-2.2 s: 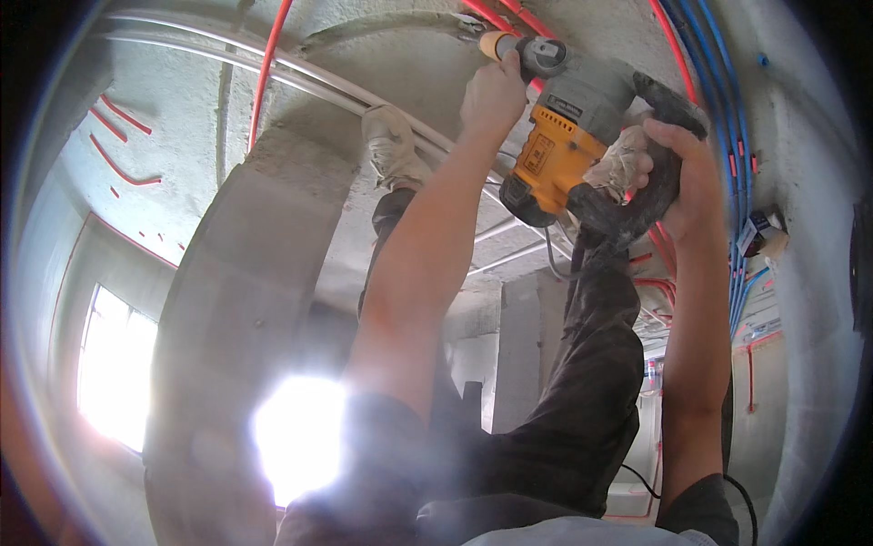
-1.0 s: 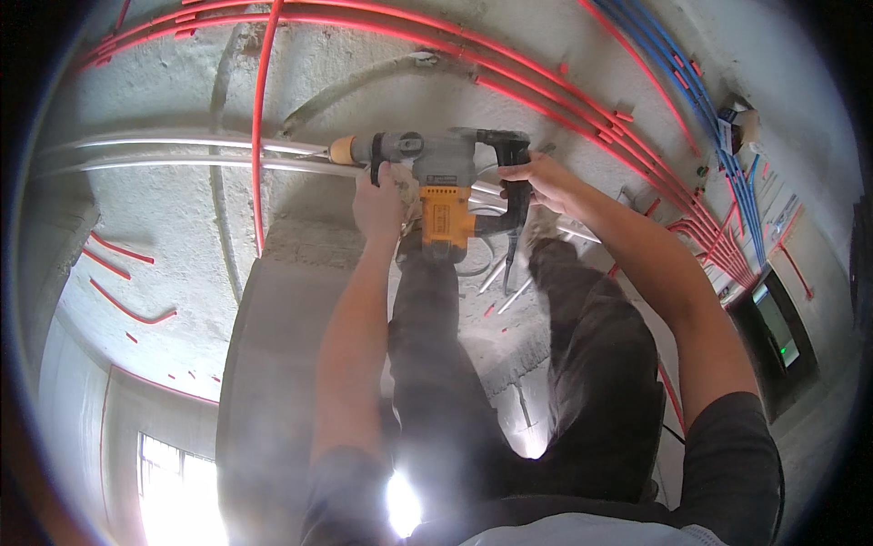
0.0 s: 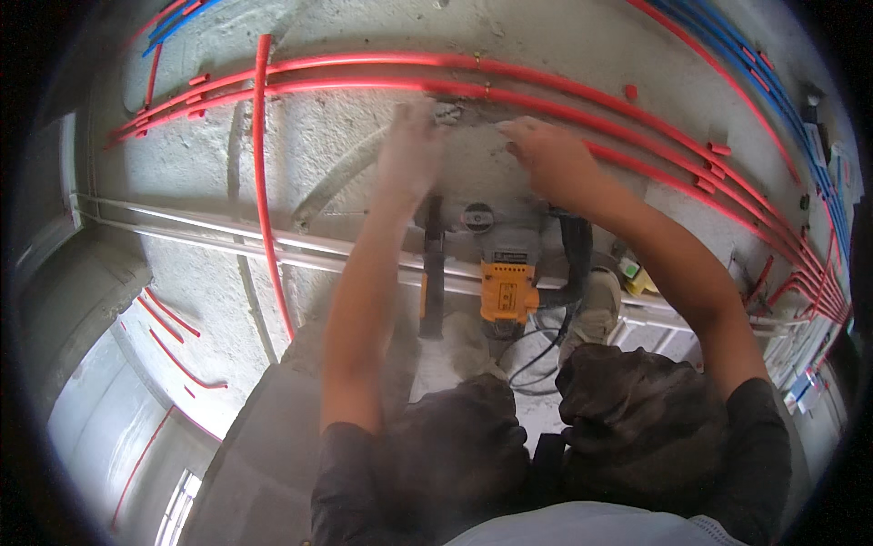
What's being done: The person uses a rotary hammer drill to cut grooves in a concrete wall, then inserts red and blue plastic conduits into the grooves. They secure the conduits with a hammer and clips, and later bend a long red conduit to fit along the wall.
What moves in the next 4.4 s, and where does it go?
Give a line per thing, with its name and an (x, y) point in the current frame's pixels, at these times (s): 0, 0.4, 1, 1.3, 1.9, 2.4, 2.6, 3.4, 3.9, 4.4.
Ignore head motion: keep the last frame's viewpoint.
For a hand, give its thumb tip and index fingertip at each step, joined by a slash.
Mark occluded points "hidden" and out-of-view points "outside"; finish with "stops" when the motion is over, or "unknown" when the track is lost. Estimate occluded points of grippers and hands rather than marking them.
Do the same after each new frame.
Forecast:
left hand: (439, 125)/(423, 106) (424, 132)/(415, 117) (429, 130)/(424, 116) (432, 123)/(429, 108) (448, 126)/(435, 107) (383, 120)/(382, 115) (392, 117)/(392, 114) (474, 118)/(480, 112) (397, 128)/(398, 126) (408, 135)/(409, 133)
right hand: (517, 153)/(510, 133) (488, 142)/(477, 105) (470, 147)/(455, 113) (470, 134)/(454, 97) (454, 126)/(448, 103) (450, 122)/(441, 112) (493, 121)/(484, 107) (664, 334)/(668, 336) (477, 133)/(448, 121) (468, 125)/(459, 124)

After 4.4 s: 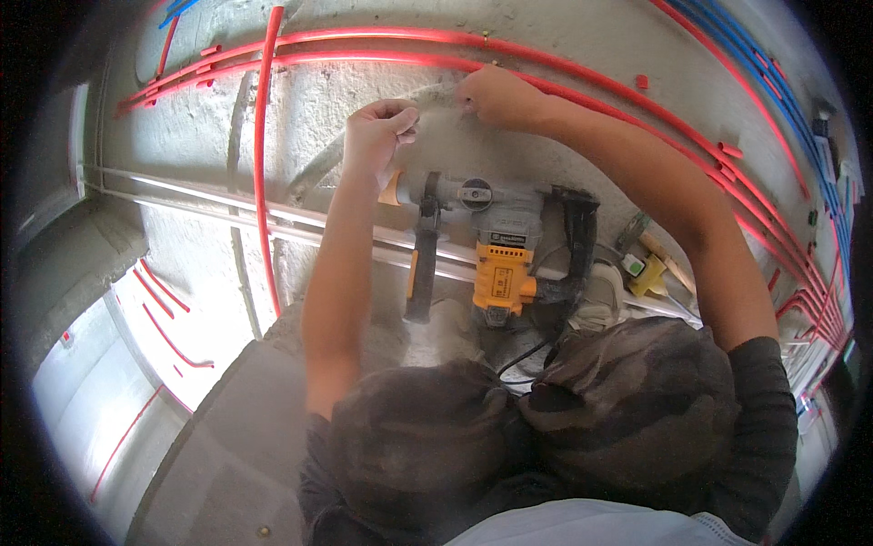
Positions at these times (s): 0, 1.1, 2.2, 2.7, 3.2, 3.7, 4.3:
grey and orange rotary hammer drill: (503, 232) (503, 232) (503, 232) (506, 231) (563, 188) (686, 214) (623, 151)
left hand: (412, 109)/(414, 107) (475, 109)/(494, 92) (544, 270)/(558, 256) (448, 211)/(441, 235) (495, 191)/(492, 188) (599, 209)/(606, 204) (565, 175)/(578, 182)
right hand: (475, 105)/(466, 104) (647, 399)/(653, 405) (641, 283)/(643, 300) (585, 217)/(594, 214) (726, 262)/(703, 188) (816, 364)/(826, 272) (800, 270)/(793, 168)

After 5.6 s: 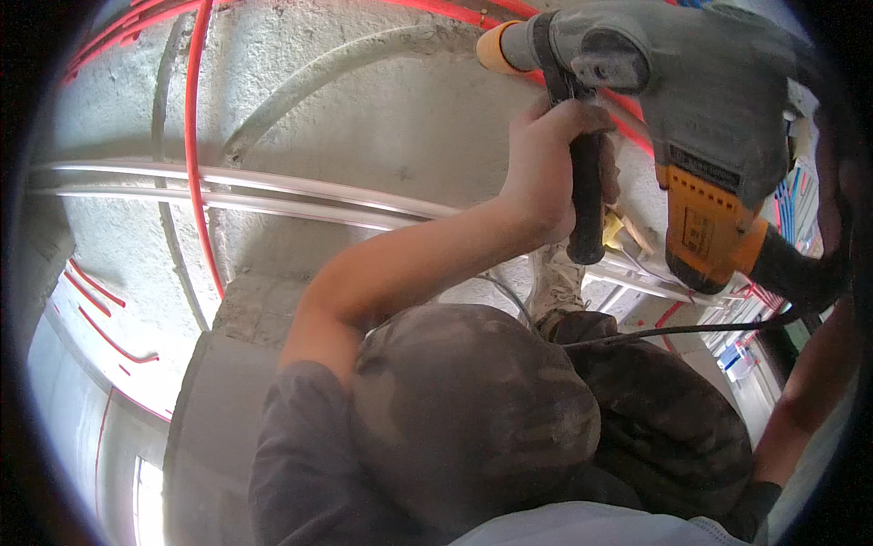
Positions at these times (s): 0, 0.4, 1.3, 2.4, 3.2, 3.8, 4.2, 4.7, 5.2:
grey and orange rotary hammer drill: (709, 116) (665, 111) (664, 155) (623, 138) (702, 138) (665, 157) (661, 172) (690, 151) (723, 102)
left hand: (592, 103)/(598, 117) (570, 107)/(582, 112) (582, 153)/(591, 145) (555, 132)/(561, 125) (603, 141)/(605, 142) (576, 147)/(589, 148) (564, 155)/(580, 151) (582, 133)/(580, 131) (627, 86)/(621, 102)

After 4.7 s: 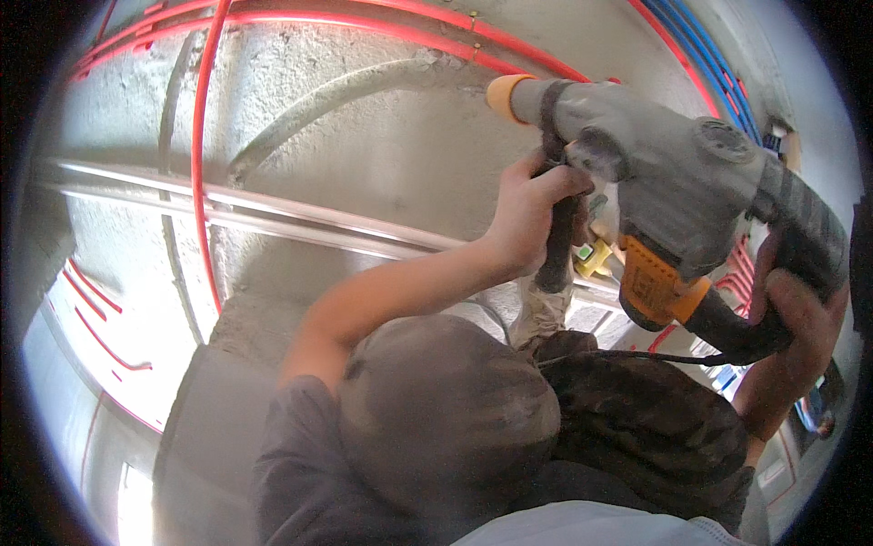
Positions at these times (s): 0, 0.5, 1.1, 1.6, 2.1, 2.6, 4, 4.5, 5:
grey and orange rotary hammer drill: (675, 191) (715, 141) (701, 126) (695, 145) (696, 133) (686, 131) (683, 70) (661, 54) (671, 78)
left hand: (583, 170)/(582, 169) (631, 126)/(625, 141) (616, 111)/(620, 142) (605, 128)/(608, 150) (608, 118)/(610, 142) (607, 114)/(609, 135) (601, 73)/(609, 94) (574, 64)/(584, 81) (584, 79)/(585, 90)
right hand: (771, 280)/(771, 227) (811, 136)/(796, 143) (785, 100)/(780, 114) (779, 137)/(764, 135) (775, 116)/(760, 109) (765, 116)/(752, 114) (761, 26)/(739, 23) (722, 2)/(707, 2) (751, 53)/(732, 51)

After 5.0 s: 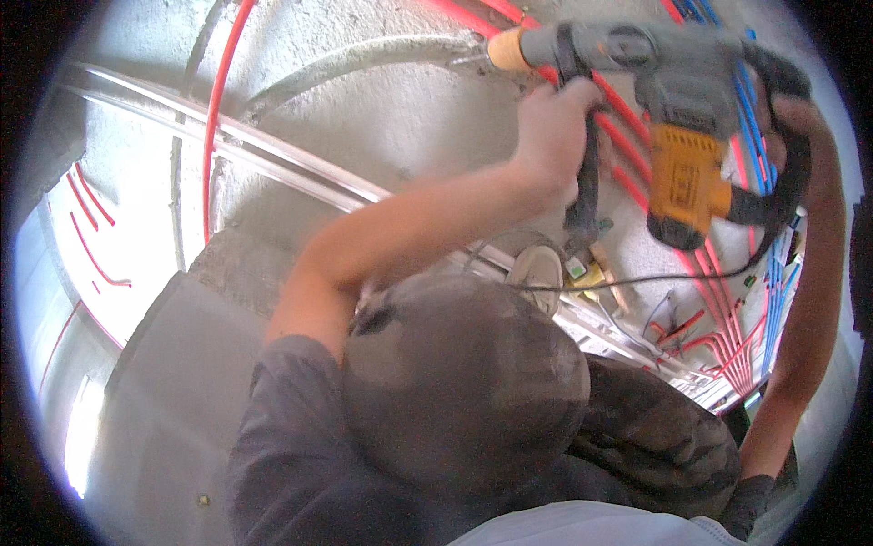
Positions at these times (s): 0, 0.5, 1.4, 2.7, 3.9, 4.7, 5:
grey and orange rotary hammer drill: (685, 106) (488, 202) (456, 198) stops
left hand: (597, 91)/(596, 102) (420, 184)/(408, 194) (427, 81)/(421, 58) (338, 67)/(343, 58) (319, 77)/(329, 63) (304, 81)/(314, 66) (318, 77)/(328, 61)
right hand: (772, 101)/(753, 94) (560, 201)/(552, 205) (448, 95)/(447, 55) (448, 84)/(443, 66) (585, 369)/(589, 366) (444, 87)/(446, 82) (464, 81)/(463, 76)

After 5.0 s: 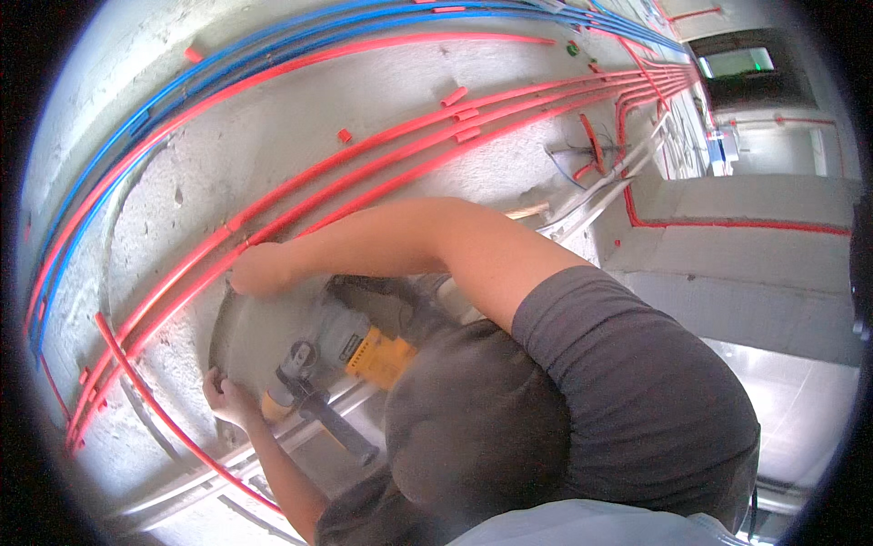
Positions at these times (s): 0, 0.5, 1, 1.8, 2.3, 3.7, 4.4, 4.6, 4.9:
grey and orange rotary hammer drill: (344, 347) (344, 347) (344, 347) (344, 347) (344, 347) (339, 362) (576, 416) (590, 411) (531, 470)
left hand: (223, 384)/(215, 370) (215, 385)/(207, 372) (206, 345)/(204, 342) (274, 256)/(262, 249) (274, 258)/(262, 250) (288, 398)/(303, 400) (494, 452)/(470, 432) (538, 469)/(497, 442) (454, 528)/(445, 511)
right hand: (261, 287)/(259, 284) (603, 311)/(605, 314) (529, 247)/(532, 248) (455, 143)/(451, 155) (453, 145)/(449, 155) (364, 321)/(365, 298) (733, 466)/(687, 431) (733, 468)/(706, 438) (713, 537)/(669, 517)

